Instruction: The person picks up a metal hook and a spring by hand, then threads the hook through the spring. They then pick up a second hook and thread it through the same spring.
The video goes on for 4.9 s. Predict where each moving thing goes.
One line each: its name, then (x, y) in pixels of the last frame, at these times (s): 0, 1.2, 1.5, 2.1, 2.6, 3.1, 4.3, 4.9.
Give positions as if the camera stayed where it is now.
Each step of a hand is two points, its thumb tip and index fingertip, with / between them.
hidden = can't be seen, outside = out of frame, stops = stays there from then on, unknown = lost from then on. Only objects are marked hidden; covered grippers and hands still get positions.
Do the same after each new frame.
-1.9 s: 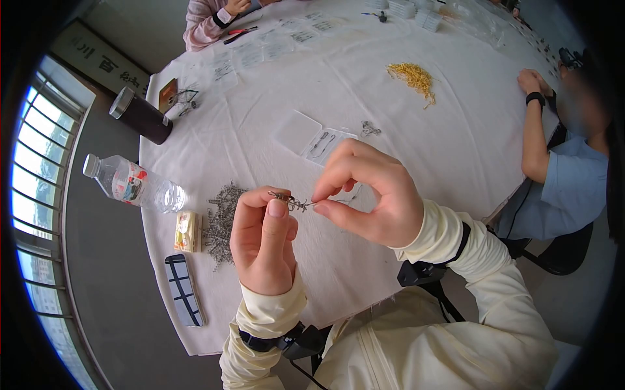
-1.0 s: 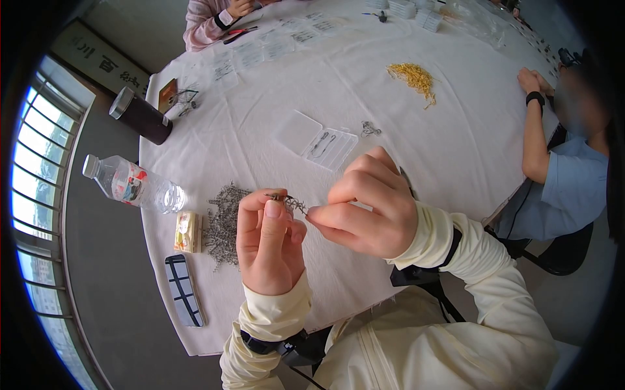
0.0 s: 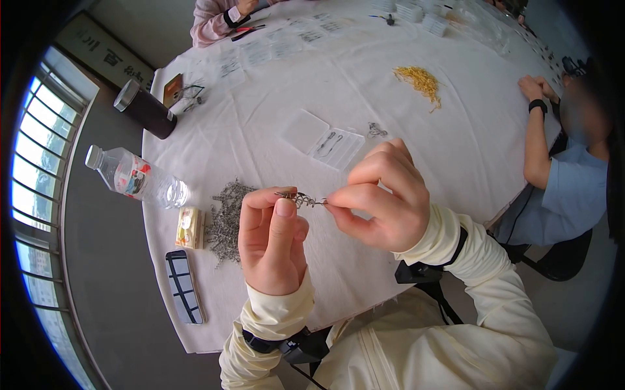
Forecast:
thin metal hook: (320, 203) (320, 203) (320, 203) (321, 207) (320, 207) (320, 210) (318, 214) (320, 216)
right hand: (341, 201)/(341, 201) (336, 202)/(342, 205) (335, 205)/(341, 205) (338, 205)/(343, 206) (340, 209)/(339, 208) (345, 214)/(337, 214) stops

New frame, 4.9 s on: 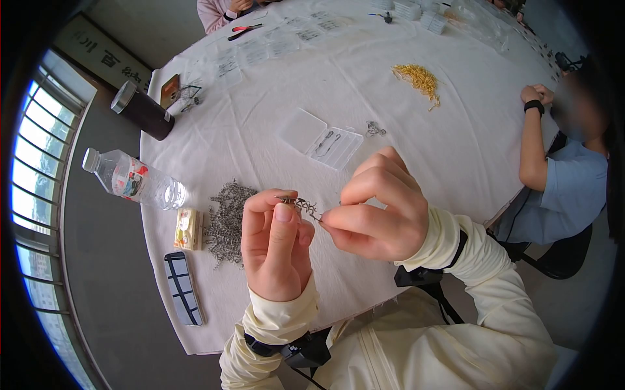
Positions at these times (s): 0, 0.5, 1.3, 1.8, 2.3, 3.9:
metal coil spring with hook: (303, 206) (302, 206) (303, 208) (303, 207) (301, 209) (308, 224)
left hand: (282, 209)/(281, 193) (282, 210)/(281, 194) (282, 212)/(280, 195) (283, 212)/(279, 194) (283, 211)/(280, 197) (289, 219)/(281, 218)
right hand: (339, 215)/(334, 219) (338, 215)/(335, 217) (337, 214)/(335, 217) (339, 215)/(337, 218) (342, 215)/(343, 214) (345, 218)/(347, 216)

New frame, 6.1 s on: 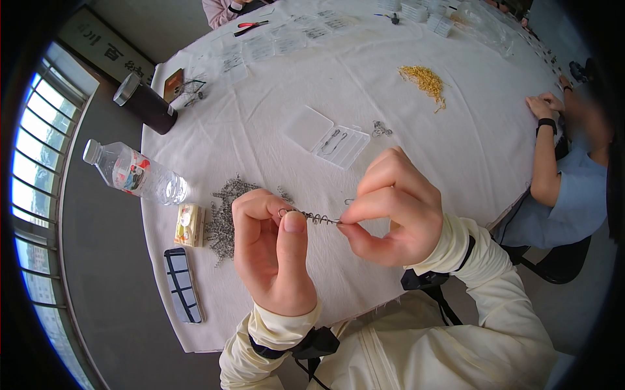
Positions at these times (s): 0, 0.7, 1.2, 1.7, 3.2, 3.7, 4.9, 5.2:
metal coil spring with hook: hidden (315, 218) (318, 217) (321, 219) (321, 210) (322, 209) (333, 200) (335, 203)

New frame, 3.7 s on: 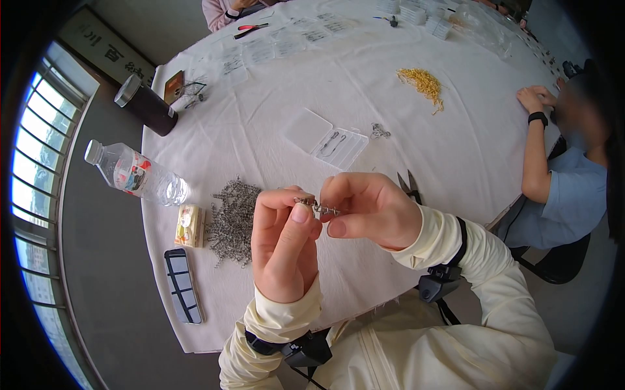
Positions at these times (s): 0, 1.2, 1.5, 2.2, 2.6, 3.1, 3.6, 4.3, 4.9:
metal coil spring with hook: (321, 209) (332, 201) (334, 203) (340, 202) (339, 197) (336, 197) (336, 201) (340, 205) (343, 213)
left hand: (294, 213)/(297, 201) (312, 214)/(310, 203) (312, 215)/(312, 201) (330, 218)/(318, 202) (324, 216)/(321, 202) (321, 213)/(320, 197) (320, 208)/(319, 196) (321, 207)/(322, 197) (329, 213)/(330, 197)
right hand: (331, 234)/(327, 214) (348, 209)/(346, 197) (350, 214)/(354, 202) (351, 212)/(350, 199) (348, 204)/(347, 192) (349, 200)/(342, 196) (351, 212)/(345, 209) (352, 214)/(344, 218) (345, 222)/(331, 224)

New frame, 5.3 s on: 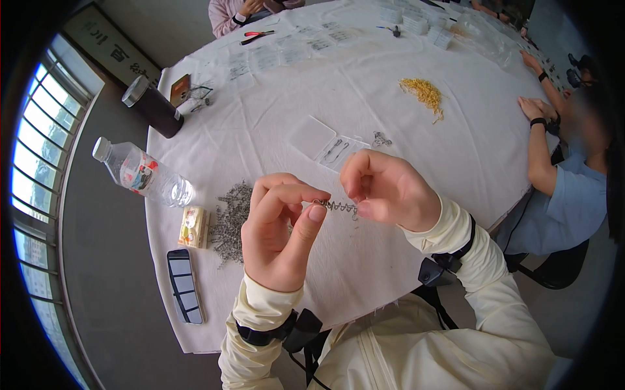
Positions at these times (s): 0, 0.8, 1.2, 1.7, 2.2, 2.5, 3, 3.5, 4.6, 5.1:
metal coil spring with hook: (337, 207) (327, 205) (334, 208) (341, 212) (348, 215) (345, 210) (336, 208) (341, 213) (344, 220) (345, 220)
left hand: (324, 211)/(323, 199) (325, 210)/(329, 193) (335, 216)/(327, 202) (339, 220)/(336, 204) (337, 218)/(333, 211) (344, 222)/(335, 211) (341, 220)/(329, 214) (344, 227)/(334, 219) (349, 235)/(339, 228) (351, 237)/(340, 232)
right hand: (358, 211)/(351, 193) (346, 207)/(343, 209) (346, 218)/(343, 196) (354, 210)/(352, 203) (354, 206)/(353, 200) (355, 207)/(349, 195) (353, 214)/(350, 204) (363, 216)/(364, 206) (362, 224)/(364, 213) (363, 224)/(364, 216)

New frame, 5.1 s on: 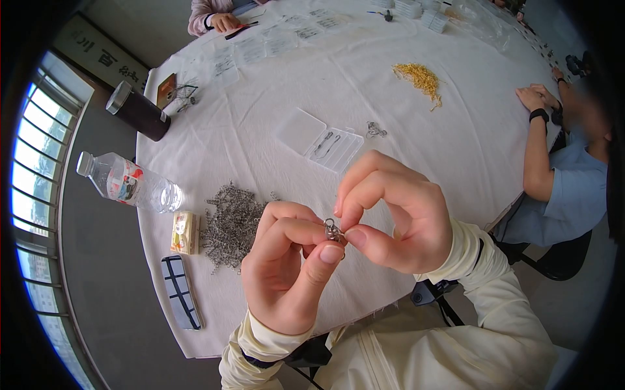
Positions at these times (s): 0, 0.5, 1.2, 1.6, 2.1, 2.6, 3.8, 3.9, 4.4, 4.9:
metal coil spring with hook: (333, 231) (342, 226) (330, 226) (342, 228) (337, 226) (334, 222) (323, 203) (323, 203) (331, 209) (330, 215)
left hand: (339, 249)/(327, 243) (344, 244)/(333, 236) (320, 232)/(312, 224) (323, 236)/(315, 218) (335, 239)/(326, 229) (336, 233)/(320, 218) (317, 216)/(311, 206) (317, 215)/(309, 206) (324, 221)/(317, 215) (318, 223)/(312, 216)
right hand: (354, 234)/(354, 226) (358, 226)/(341, 216) (342, 230)/(347, 219) (351, 224)/(353, 212) (355, 231)/(351, 217) (351, 224)/(345, 219) (345, 207)/(342, 198) (346, 208)/(341, 197) (346, 209)/(345, 202) (355, 208)/(346, 206)

